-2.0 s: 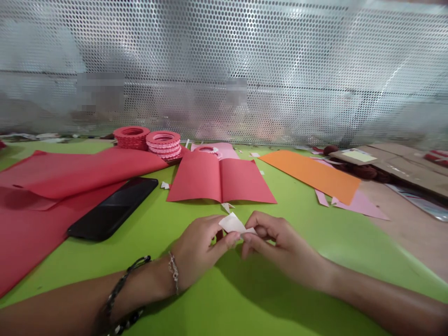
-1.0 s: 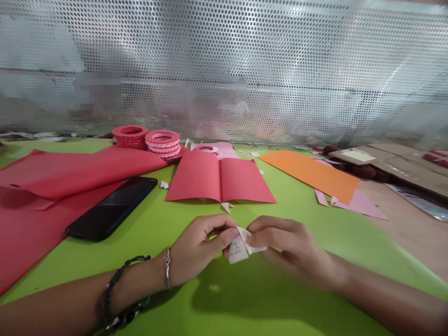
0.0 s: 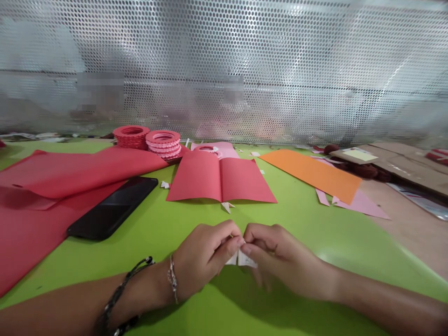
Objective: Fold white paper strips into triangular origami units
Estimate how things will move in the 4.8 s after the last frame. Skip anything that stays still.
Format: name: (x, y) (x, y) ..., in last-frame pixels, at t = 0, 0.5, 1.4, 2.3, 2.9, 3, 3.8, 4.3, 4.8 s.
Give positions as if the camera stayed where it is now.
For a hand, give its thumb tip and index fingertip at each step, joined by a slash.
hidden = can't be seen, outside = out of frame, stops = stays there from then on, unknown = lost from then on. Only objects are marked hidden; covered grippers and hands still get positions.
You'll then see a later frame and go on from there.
white paper origami piece: (240, 258) (235, 244) (233, 235) (233, 237) (233, 232) (233, 229) (232, 232) (239, 242) (236, 240)
left hand: (242, 239)/(235, 255) (237, 225)/(235, 240) (238, 235)/(227, 257) (242, 239)/(233, 263) (241, 235)/(244, 250) (242, 232)/(246, 246) (248, 242)/(234, 258) (241, 243)/(234, 252) (243, 237)/(233, 248)
right hand: (240, 249)/(248, 263) (246, 259)/(238, 245) (249, 225)/(244, 243) (244, 232)/(246, 244) (246, 233)/(246, 241) (249, 236)/(247, 243) (248, 267)/(247, 264) (249, 240)/(252, 246) (251, 256)/(249, 247)

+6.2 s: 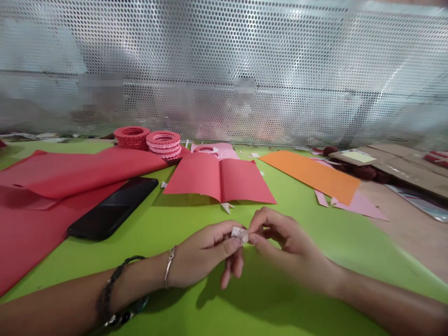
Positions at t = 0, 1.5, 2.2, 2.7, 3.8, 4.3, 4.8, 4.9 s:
white paper origami piece: (239, 235) (244, 243) (247, 219) (243, 220) (239, 224) stops
red folded paper sheet: (221, 179) (221, 179) (221, 179) (228, 179) (252, 181) (250, 183) (253, 177) (253, 179)
left hand: (247, 239)/(246, 253) (246, 248)/(239, 260) (232, 220)/(219, 238) (201, 180)/(191, 179) unknown
right hand: (251, 237)/(251, 244) (247, 245)/(248, 252) (251, 218)/(251, 223) (250, 220)/(249, 227) (254, 208)/(248, 192) (253, 204)/(255, 195) (260, 195)/(254, 188) (260, 195)/(255, 187)

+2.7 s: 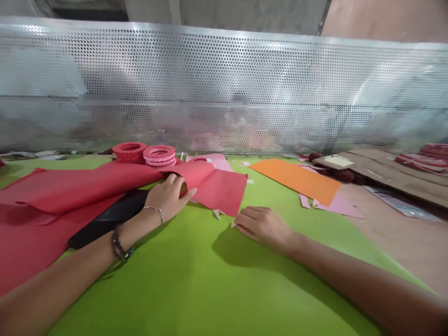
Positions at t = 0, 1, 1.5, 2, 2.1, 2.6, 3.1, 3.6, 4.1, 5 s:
red folded paper sheet: (217, 187) (238, 188) (237, 189) (241, 185) (241, 186) (240, 186) (239, 185) (238, 184) (235, 186) (235, 186)
white printed paper slip: hidden hidden hidden hidden hidden hidden (203, 194) (200, 194) (233, 222) (233, 231)
curved red origami chain: hidden hidden (196, 182) (196, 183) (198, 185) (186, 187) stops
right hand: (237, 223)/(237, 230) (242, 212)/(237, 198) (241, 209)/(245, 201) (248, 201)/(244, 195) (248, 200)/(245, 193) (243, 209)/(243, 191) (245, 206)/(242, 197) (245, 205)/(240, 196) (236, 239)/(229, 200) (234, 221)/(236, 228)

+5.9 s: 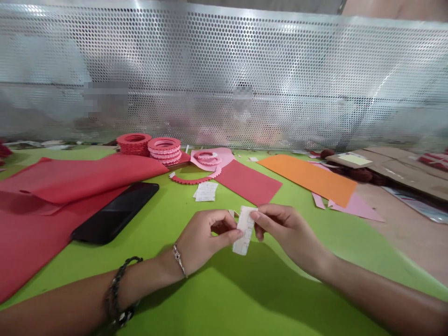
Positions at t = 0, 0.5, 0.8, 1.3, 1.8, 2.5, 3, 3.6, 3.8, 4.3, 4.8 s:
white printed paper slip: (244, 231) (247, 238) (246, 236) (246, 233) (243, 225) (239, 239) (247, 235) (244, 240) (244, 236) (245, 226) (246, 236)
left hand: (243, 234)/(237, 239) (247, 239)/(239, 243) (247, 237)/(239, 242) (246, 233)/(238, 240) (241, 226)/(233, 234) (240, 223)/(236, 228) (240, 233)/(245, 246) (240, 231)/(245, 245) (239, 228)/(238, 242) (237, 224)/(238, 235) (240, 232)/(239, 240)
right hand: (250, 213)/(251, 230) (254, 212)/(263, 237) (251, 217)/(260, 239) (245, 226)/(249, 256) (240, 234)/(261, 268) (245, 243)/(242, 248) (248, 227)/(255, 237) (246, 232)/(250, 241) (251, 234)/(252, 241) (246, 221)/(243, 235) (249, 230)/(248, 248)

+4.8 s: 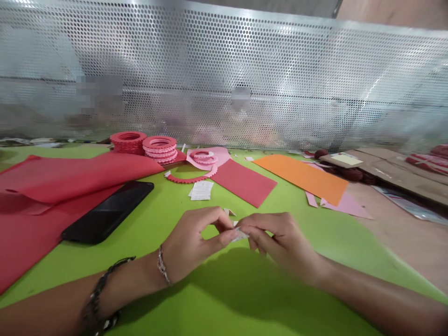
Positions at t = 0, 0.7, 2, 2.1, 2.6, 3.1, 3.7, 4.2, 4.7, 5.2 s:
white printed paper slip: (239, 233) (242, 252) (239, 231) (239, 224) (233, 223) (234, 228) (230, 217) (233, 219) (239, 233) (231, 233)
left hand: (234, 230)/(232, 238) (246, 249)/(243, 258) (249, 238)/(246, 237) (246, 235)/(242, 231) (239, 233)/(228, 237) (236, 236)/(233, 247) (232, 226)/(229, 237) (232, 226)/(227, 238) (238, 234)/(239, 241) (235, 226)/(241, 233)
right hand: (243, 227)/(241, 245) (244, 245)/(239, 260) (247, 238)/(237, 227) (248, 233)/(240, 224) (246, 237)/(237, 236) (240, 226)/(241, 227) (242, 221)/(245, 227) (232, 236)/(236, 245) (244, 222)/(246, 224) (246, 240)/(238, 237)

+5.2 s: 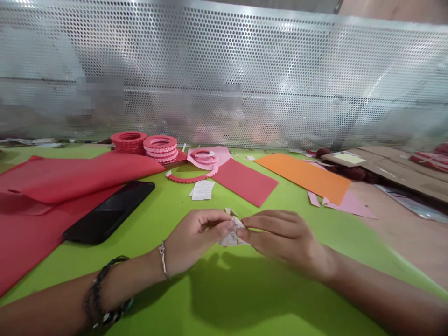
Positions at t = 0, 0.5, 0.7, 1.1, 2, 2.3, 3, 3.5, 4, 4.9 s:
white printed paper slip: (233, 233) (238, 242) (238, 244) (237, 248) (232, 242) (237, 224) (230, 222) (229, 222) stops
left hand: (236, 226)/(243, 233) (238, 229)/(235, 243) (239, 233)/(235, 248) (241, 237)/(235, 254) (238, 224)/(229, 243) (240, 236)/(237, 254) (235, 229)/(231, 256) (232, 228)/(225, 263) (234, 232)/(230, 261) (238, 228)/(240, 249)
right hand: (248, 240)/(240, 237) (247, 240)/(242, 235) (240, 233)/(243, 250) (240, 239)/(246, 253) (241, 256)/(233, 239) (242, 227)/(244, 236) (246, 219)/(236, 230) (248, 214)/(239, 231) (244, 224)/(241, 231) (243, 228)/(245, 231)

